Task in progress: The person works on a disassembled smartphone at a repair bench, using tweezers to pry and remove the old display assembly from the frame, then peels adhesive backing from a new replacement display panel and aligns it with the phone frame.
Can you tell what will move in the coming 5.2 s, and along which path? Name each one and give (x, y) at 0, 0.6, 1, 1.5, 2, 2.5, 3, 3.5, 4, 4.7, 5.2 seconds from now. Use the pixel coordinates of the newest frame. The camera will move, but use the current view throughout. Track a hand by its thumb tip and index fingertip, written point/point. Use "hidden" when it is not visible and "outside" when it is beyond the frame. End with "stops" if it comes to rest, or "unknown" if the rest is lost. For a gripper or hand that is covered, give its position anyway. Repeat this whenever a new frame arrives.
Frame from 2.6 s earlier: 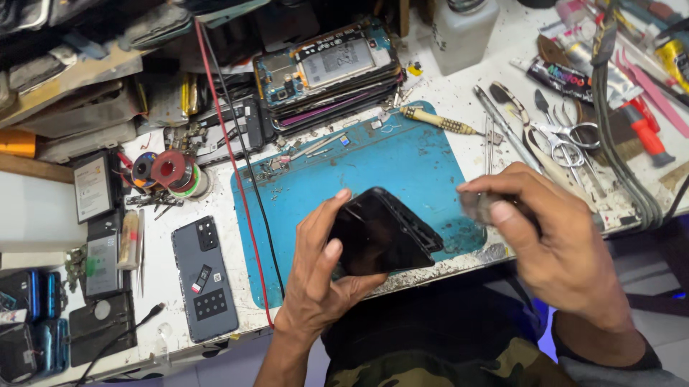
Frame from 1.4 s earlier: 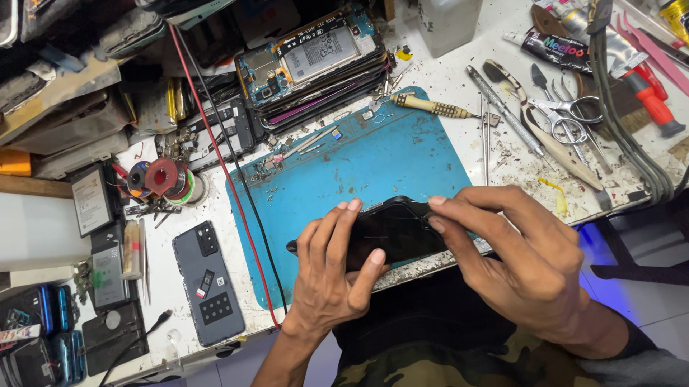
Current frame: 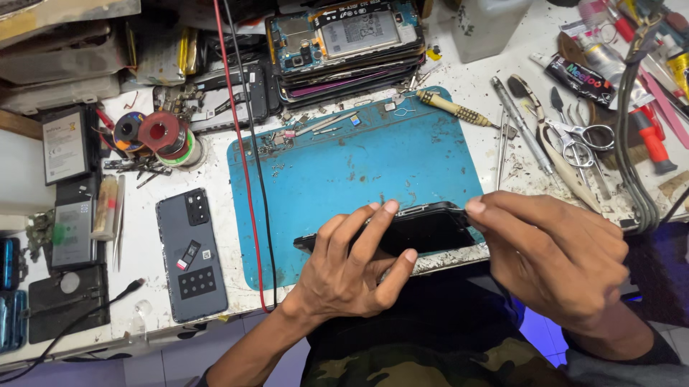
phone frame with circuit board: (388, 220) (386, 228) (385, 229) (377, 226) (376, 229) (378, 230) (380, 234) (376, 231) (370, 218) (362, 236) (362, 242)
display panel with yellow backing: (401, 234) (402, 241) (403, 240) (398, 236) (399, 238) (401, 240) (404, 245) (402, 244) (379, 240) (378, 250) (380, 256)
flat metal pry tool with wrapped handle: (474, 213) (479, 210) (482, 209) (479, 205) (468, 207) (468, 205) (480, 198) (490, 191) (521, 256) (487, 254) (488, 270)
left hand: (399, 242)/(411, 249) (401, 250)/(418, 257) (405, 263)/(414, 254) (404, 261)/(409, 249) (407, 263)/(413, 250) (406, 266)/(413, 253) (409, 270)/(413, 256) (394, 256)/(398, 251) (383, 263)/(352, 246) (369, 247)/(359, 262) (366, 250)/(358, 266)
right hand: (480, 208)/(476, 201) (499, 232)/(473, 211) (507, 234)/(470, 208) (496, 212)/(454, 214) (482, 207)/(439, 213) (474, 211)/(438, 214) (493, 214)/(450, 216) (497, 193)/(470, 194) (453, 255)/(460, 231) (440, 251)/(440, 236) (441, 260)/(439, 242)

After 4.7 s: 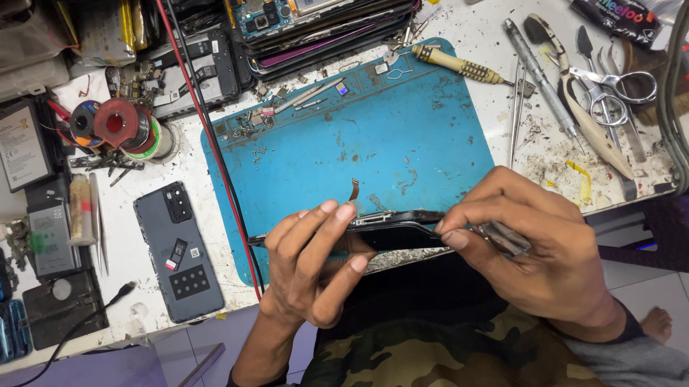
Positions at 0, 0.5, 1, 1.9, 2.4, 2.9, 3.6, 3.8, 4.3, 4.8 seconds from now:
phone frame with circuit board: (357, 223) (359, 228) (363, 229) (367, 233) (365, 226) (369, 233) (372, 239) stops
display panel with yellow backing: (377, 236) (380, 243) (381, 245) (385, 249) (383, 243) (386, 249) stops
flat metal pry tool with wrapped handle: (501, 236) (503, 257) (492, 265) (497, 273) (488, 260) (487, 267) (489, 277) stops
left hand: (367, 231)/(354, 255) (364, 234)/(354, 259) (358, 231)/(359, 259) (371, 237)/(360, 270) (363, 234)/(359, 266) (357, 236)/(363, 271) (363, 241)/(362, 282) (368, 245)/(364, 284) stops
right hand: (447, 235)/(445, 218) (448, 247)/(445, 227) (454, 265)/(451, 234) (461, 264)/(463, 242) (469, 262)/(455, 227) (468, 276)/(458, 240) (462, 270)/(454, 242) (461, 274)/(456, 245) stops

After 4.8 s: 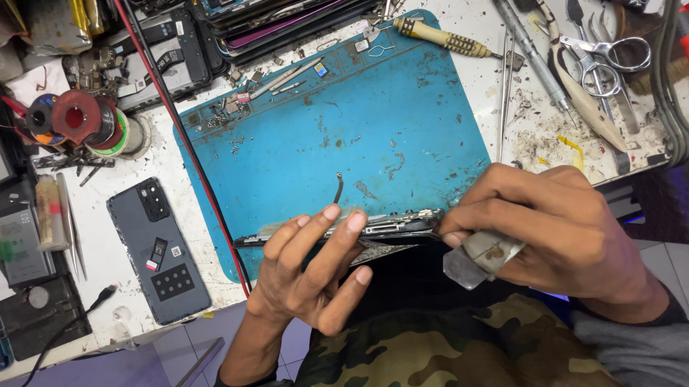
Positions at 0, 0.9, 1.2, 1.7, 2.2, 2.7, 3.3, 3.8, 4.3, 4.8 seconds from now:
phone frame with circuit board: (364, 226) (358, 214) (351, 206) (127, 328) outside (175, 371) (187, 372) (181, 362) (210, 344) (208, 345)
display panel with yellow backing: (377, 239) (374, 227) (373, 220) outside hidden hidden hidden hidden hidden hidden
flat metal pry tool with wrapped handle: (482, 257) (490, 221) (522, 196) (356, 164) (281, 168) (287, 159) (296, 143) (343, 191) (317, 207) (312, 204)
left hand: (352, 228)/(358, 271) (340, 216)/(351, 256) (347, 217)/(342, 248) (208, 329)/(77, 339) outside/(92, 356) (102, 382)/(105, 351) (95, 375)/(124, 336) outside/(86, 373) outside/(78, 347) (56, 382)/(78, 338)
right hand: (453, 252)/(450, 223) (445, 221)/(445, 203) (469, 187)/(468, 178) (367, 185)/(352, 152) (290, 182)/(272, 166) (298, 169)/(283, 155) (301, 158)/(280, 142) (358, 193)/(312, 170) (325, 205)/(288, 177) (325, 201)/(289, 180)

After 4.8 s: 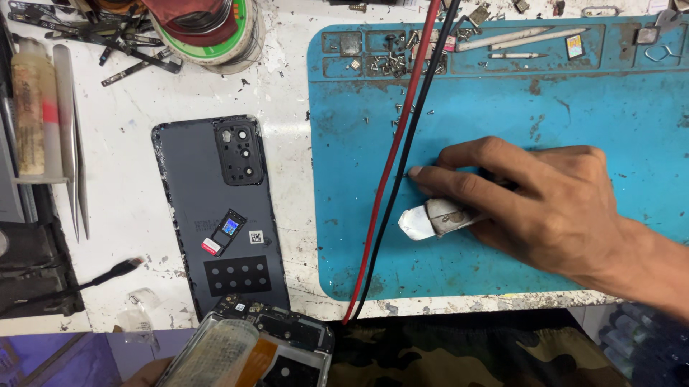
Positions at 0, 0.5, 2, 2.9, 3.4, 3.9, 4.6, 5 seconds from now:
phone frame with circuit board: (253, 349) (258, 354) (561, 262) (539, 267) (519, 246) (631, 286) outside (675, 344)
display panel with yellow backing: hidden hidden (566, 293) (564, 287) (606, 354) (625, 255) outside outside
flat metal pry tool with wrapped handle: (439, 217) (432, 205) outside outside (673, 289) outside outside outside
small black adhesive strip: (407, 175) (404, 178) (427, 192) stops
left hand: (30, 382)/(73, 325) outside/(82, 342) (523, 307)/(580, 333) (541, 305)/(591, 318) (515, 369)/(653, 331) (557, 331)/(588, 230) (674, 367)/outside (675, 339)/outside
right hand: (448, 214)/(424, 178) (453, 204)/(427, 173) outside outside/(683, 286) (683, 322)/(657, 266) outside outside outside

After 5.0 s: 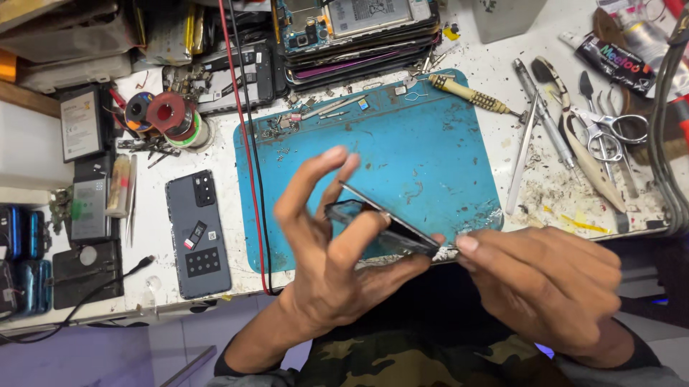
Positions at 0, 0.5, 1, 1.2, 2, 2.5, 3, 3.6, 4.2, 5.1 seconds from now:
phone frame with circuit board: (382, 231) (350, 258) (335, 242) (334, 241) (342, 263) (345, 269) (345, 278) (347, 297) (347, 292) (319, 271)
display panel with yellow backing: (388, 215) (369, 225) (370, 224) (370, 224) (371, 223) (370, 224) (367, 227) (362, 233) (359, 230) (437, 167)
flat metal pry tool with wrapped handle: (475, 239) (461, 279) (434, 279) (432, 273) (418, 272) (421, 258) (411, 295) (417, 260) (494, 198) hidden
left hand: (435, 249)/(376, 210) (409, 257)/(361, 253) (391, 253)/(371, 260) (389, 255)/(373, 256) (405, 281)/(369, 251) (402, 286)/(372, 255) (399, 299)/(371, 267) (399, 319)/(369, 268) (397, 320)/(362, 266) (359, 322)/(252, 253)
right hand: (462, 242)/(472, 235) (449, 275)/(482, 252) (444, 299)/(440, 277) (448, 308)/(435, 272) (420, 297)/(437, 271) (398, 276)/(424, 249) (415, 315)/(439, 299) (421, 292)/(433, 260) (417, 263)/(411, 209) (409, 238)/(373, 181)

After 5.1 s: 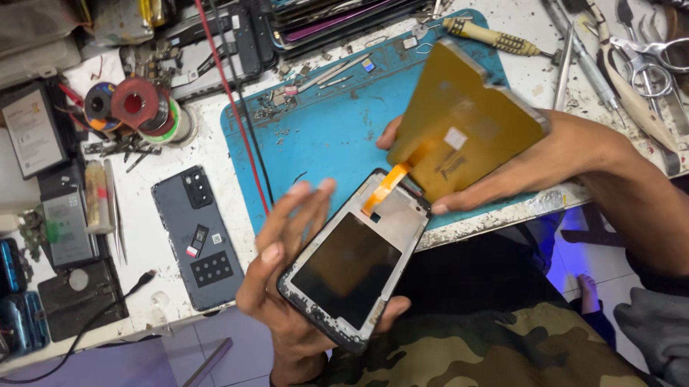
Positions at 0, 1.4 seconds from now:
phone frame with circuit board: (355, 260) (342, 283)
display panel with yellow backing: (465, 124) (542, 47)
left hand: (406, 308)/(277, 252) (351, 347)/(202, 302)
right hand: (441, 208)/(392, 149) (505, 119)/(500, 58)

